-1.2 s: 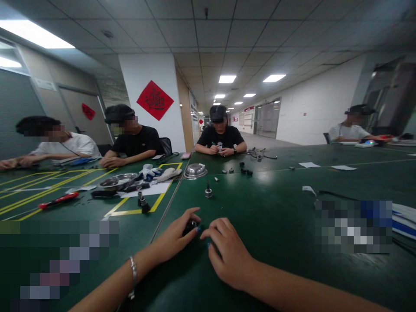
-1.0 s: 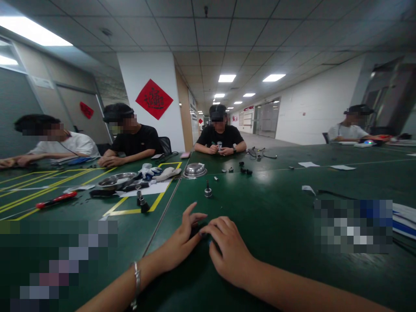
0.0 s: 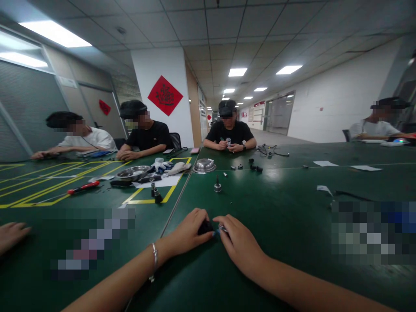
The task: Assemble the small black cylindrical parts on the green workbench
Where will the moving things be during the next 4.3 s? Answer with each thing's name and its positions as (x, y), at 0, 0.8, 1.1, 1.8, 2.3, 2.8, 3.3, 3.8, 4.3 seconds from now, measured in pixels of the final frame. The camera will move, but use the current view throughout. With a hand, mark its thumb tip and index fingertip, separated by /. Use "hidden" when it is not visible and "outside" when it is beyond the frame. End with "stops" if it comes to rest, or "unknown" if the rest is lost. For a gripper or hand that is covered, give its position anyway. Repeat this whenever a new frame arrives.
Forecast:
black cylindrical part with metal collar: (208, 228) (210, 234) (210, 236) (208, 230) (204, 217) (180, 199) (163, 195) (163, 191) (163, 191)
left hand: (212, 235)/(210, 229) (219, 248)/(222, 230) (219, 252)/(224, 238) (216, 242)/(218, 203) (206, 222)/(214, 211) (181, 202)/(186, 194) (165, 194)/(154, 180) (167, 193)/(153, 184) (165, 193)/(150, 185)
right hand: (222, 232)/(212, 225) (220, 235)/(213, 227) (219, 237)/(211, 231) (220, 237)/(206, 224) (223, 237)/(213, 218) (222, 243)/(209, 231) (222, 242)/(209, 231) (221, 242)/(208, 230) (219, 244)/(207, 232)

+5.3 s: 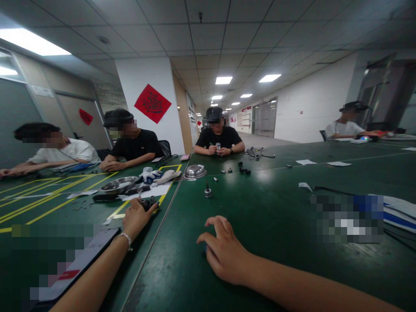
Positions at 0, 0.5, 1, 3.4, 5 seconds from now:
left hand: (156, 202)/(139, 201) (156, 202)/(138, 198) (155, 203)/(143, 202) (157, 206)/(151, 204) unknown

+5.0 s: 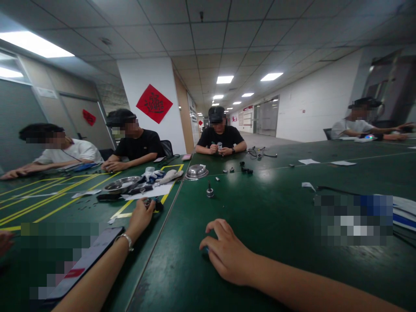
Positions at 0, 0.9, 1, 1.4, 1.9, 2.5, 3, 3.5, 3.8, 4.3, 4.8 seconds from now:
black cylindrical part with metal collar: hidden (161, 205) (163, 206) (168, 212) (204, 231) (202, 224) (199, 228) (198, 227) (201, 231) stops
right hand: (211, 254)/(200, 249) (211, 257)/(201, 252) (211, 257)/(201, 252) (211, 256)/(200, 252) (214, 245)/(206, 226) (224, 244)/(210, 230) (225, 238)/(211, 228) (217, 237)/(205, 235) (214, 245)/(204, 245) (211, 257)/(198, 255) (216, 257)/(203, 252)

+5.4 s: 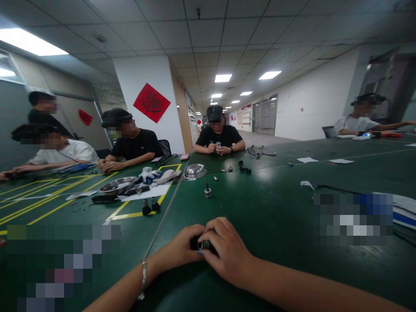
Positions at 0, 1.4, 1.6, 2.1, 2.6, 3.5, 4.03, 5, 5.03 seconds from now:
right hand: (205, 250)/(200, 243) (208, 248)/(199, 241) (208, 246)/(199, 240) (210, 247)/(201, 240) (212, 247)/(201, 242) (208, 251)/(196, 246) (211, 248)/(197, 241) (210, 245)/(201, 232) (210, 245)/(202, 230)

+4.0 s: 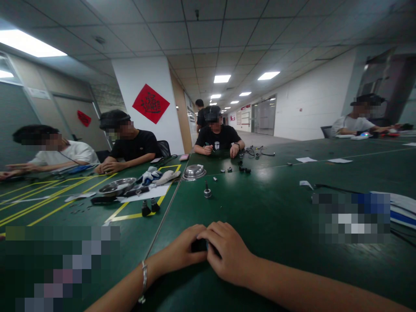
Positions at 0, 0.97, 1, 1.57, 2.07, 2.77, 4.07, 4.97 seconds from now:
left hand: (210, 256)/(213, 244) (211, 257)/(217, 238) (211, 256)/(217, 238) (209, 255)/(216, 233) (210, 251)/(214, 237) (209, 251)/(215, 236) (210, 251)/(214, 238) (208, 252)/(214, 233)
right hand: (210, 248)/(197, 242) (210, 246)/(201, 232) (210, 245)/(201, 231) (208, 247)/(203, 225) (213, 240)/(205, 237) (210, 238)/(203, 227) (212, 242)/(204, 237) (211, 242)/(202, 237)

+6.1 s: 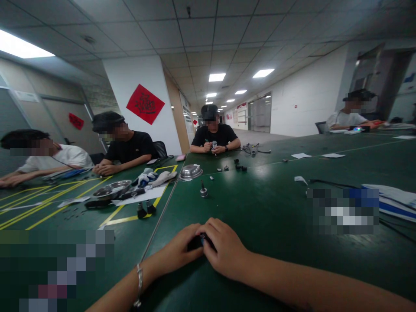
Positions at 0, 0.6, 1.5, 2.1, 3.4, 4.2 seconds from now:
black cylindrical part with metal collar: (198, 242) (199, 240) (179, 216) (153, 213) stops
black cylindrical part with stem: (141, 211) (141, 211) (141, 211) (141, 211) (147, 209) (194, 236)
left hand: (205, 250)/(211, 235) (205, 250)/(212, 233) (182, 217)/(183, 211) (147, 205)/(138, 198) (155, 206)/(156, 214) (196, 244)/(203, 214)
right hand: (207, 243)/(198, 239) (206, 241)/(201, 233) (211, 234)/(202, 220) (210, 235)/(200, 226) (209, 239)/(198, 237) (210, 242)/(201, 228)

